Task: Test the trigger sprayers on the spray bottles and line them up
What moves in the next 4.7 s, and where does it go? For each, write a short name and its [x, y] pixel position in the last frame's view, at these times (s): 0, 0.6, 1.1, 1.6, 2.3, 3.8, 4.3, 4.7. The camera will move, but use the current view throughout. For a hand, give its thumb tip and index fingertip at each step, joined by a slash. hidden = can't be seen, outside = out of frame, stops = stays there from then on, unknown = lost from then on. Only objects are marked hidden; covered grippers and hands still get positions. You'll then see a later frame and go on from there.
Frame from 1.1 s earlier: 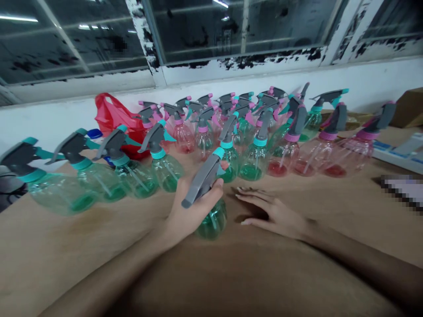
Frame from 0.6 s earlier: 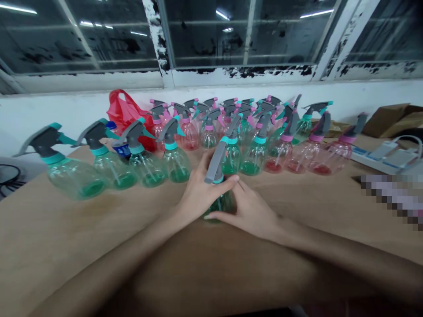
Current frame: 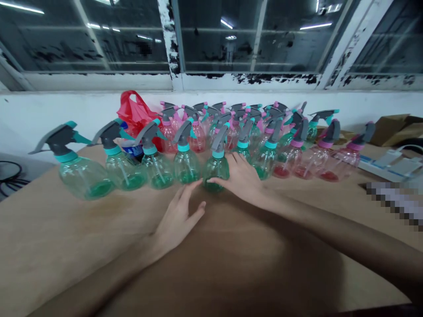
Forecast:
green spray bottle with grey and teal trigger: [217, 164] [213, 156] stops
green spray bottle with grey and teal trigger: [243, 150] [243, 150] [243, 150] [239, 154] [247, 197] [237, 187] stops
left hand: [204, 202]/[205, 182] [210, 208]/[218, 197] [209, 207]/[216, 197] [212, 207]/[217, 197] [267, 186]/[253, 159] [246, 177]/[259, 163] [247, 178]/[255, 163] [246, 181]/[258, 159]
right hand: [211, 179]/[223, 157] [207, 169]/[220, 145] [246, 158]/[254, 144] [232, 157]/[247, 145] [238, 214]/[245, 185] [248, 220]/[237, 192] stops

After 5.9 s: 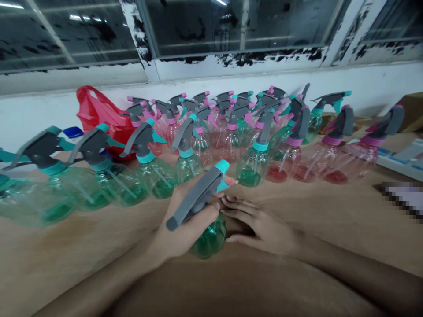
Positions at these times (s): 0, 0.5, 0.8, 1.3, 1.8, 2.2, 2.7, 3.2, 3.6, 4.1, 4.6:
left hand: [217, 204]/[232, 181] [221, 199]/[229, 202] [219, 200]/[225, 202] [218, 199]/[223, 202] [218, 201]/[234, 181] [218, 206]/[232, 199] [219, 200]/[231, 195] [219, 200]/[226, 203] [219, 200]/[227, 204] [218, 200]/[230, 178] [218, 203]/[233, 193]

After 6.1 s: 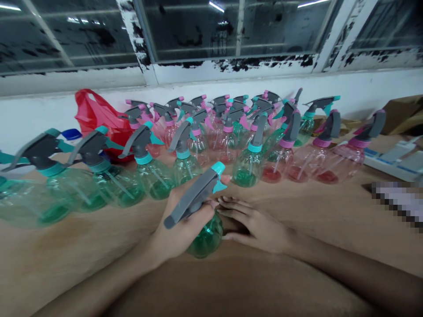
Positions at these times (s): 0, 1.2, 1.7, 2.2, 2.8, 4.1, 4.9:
left hand: [213, 200]/[220, 205] [210, 202]/[224, 195] [211, 199]/[221, 192] [211, 199]/[223, 188] [212, 200]/[223, 192] [208, 203]/[223, 203] [210, 196]/[211, 201]

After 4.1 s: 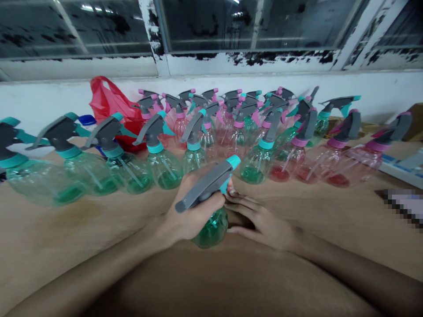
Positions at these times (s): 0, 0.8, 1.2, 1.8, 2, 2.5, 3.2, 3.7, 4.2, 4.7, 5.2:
green spray bottle with grey and teal trigger: [209, 207] [209, 205] [216, 207] [219, 208] [227, 188] [228, 164] [228, 156] stops
green spray bottle with grey and teal trigger: [260, 155] [260, 155] [260, 155] [260, 155] [260, 155] [260, 155] [260, 155] [260, 155] [260, 157] [263, 179] [227, 216]
left hand: [218, 193]/[234, 194] [219, 187]/[221, 192] [234, 187]/[232, 185] [234, 206]/[228, 176] [214, 216]/[211, 187] [214, 228]/[217, 207] [216, 230]/[218, 207] [216, 229]/[218, 207] [216, 229]/[218, 206] [215, 225]/[218, 204] [217, 241]/[218, 199]
right hand: [232, 233]/[223, 204] [233, 238]/[227, 198] [221, 247]/[223, 200] [207, 227]/[216, 189] [213, 209]/[227, 178] [218, 177]/[236, 144] [228, 176]/[237, 150] [264, 162]/[276, 144] [252, 164]/[265, 155] [250, 191]/[268, 177] [211, 246]/[230, 198]

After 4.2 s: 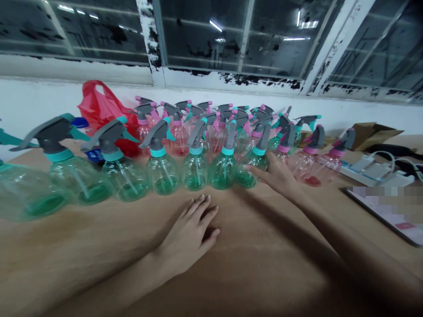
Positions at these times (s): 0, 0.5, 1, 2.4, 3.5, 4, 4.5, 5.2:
green spray bottle with grey and teal trigger: [254, 161] [261, 179] [231, 214] [213, 222] [212, 221] [213, 216] stops
left hand: [218, 231]/[217, 209] [217, 228]/[217, 207] [221, 242]/[221, 200] [223, 209]/[235, 176] [222, 210]/[231, 199] [222, 201]/[228, 176] [225, 201]/[232, 174] [225, 202]/[229, 176]
right hand: [247, 167]/[257, 160] [250, 190]/[262, 178] [220, 243]/[232, 198] [205, 280]/[213, 216] unknown

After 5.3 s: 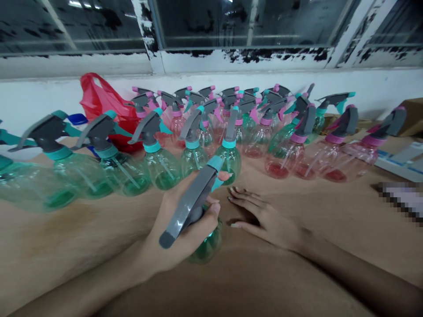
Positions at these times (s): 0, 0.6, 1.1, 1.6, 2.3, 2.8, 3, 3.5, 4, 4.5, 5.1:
left hand: [218, 205]/[225, 174] [214, 206]/[225, 191] [218, 202]/[229, 180] [215, 200]/[224, 178] [214, 200]/[226, 176] [214, 201]/[222, 189] [215, 204]/[219, 193] [213, 201]/[219, 192] [213, 202]/[222, 190] [214, 202]/[222, 189] [212, 208]/[227, 194]

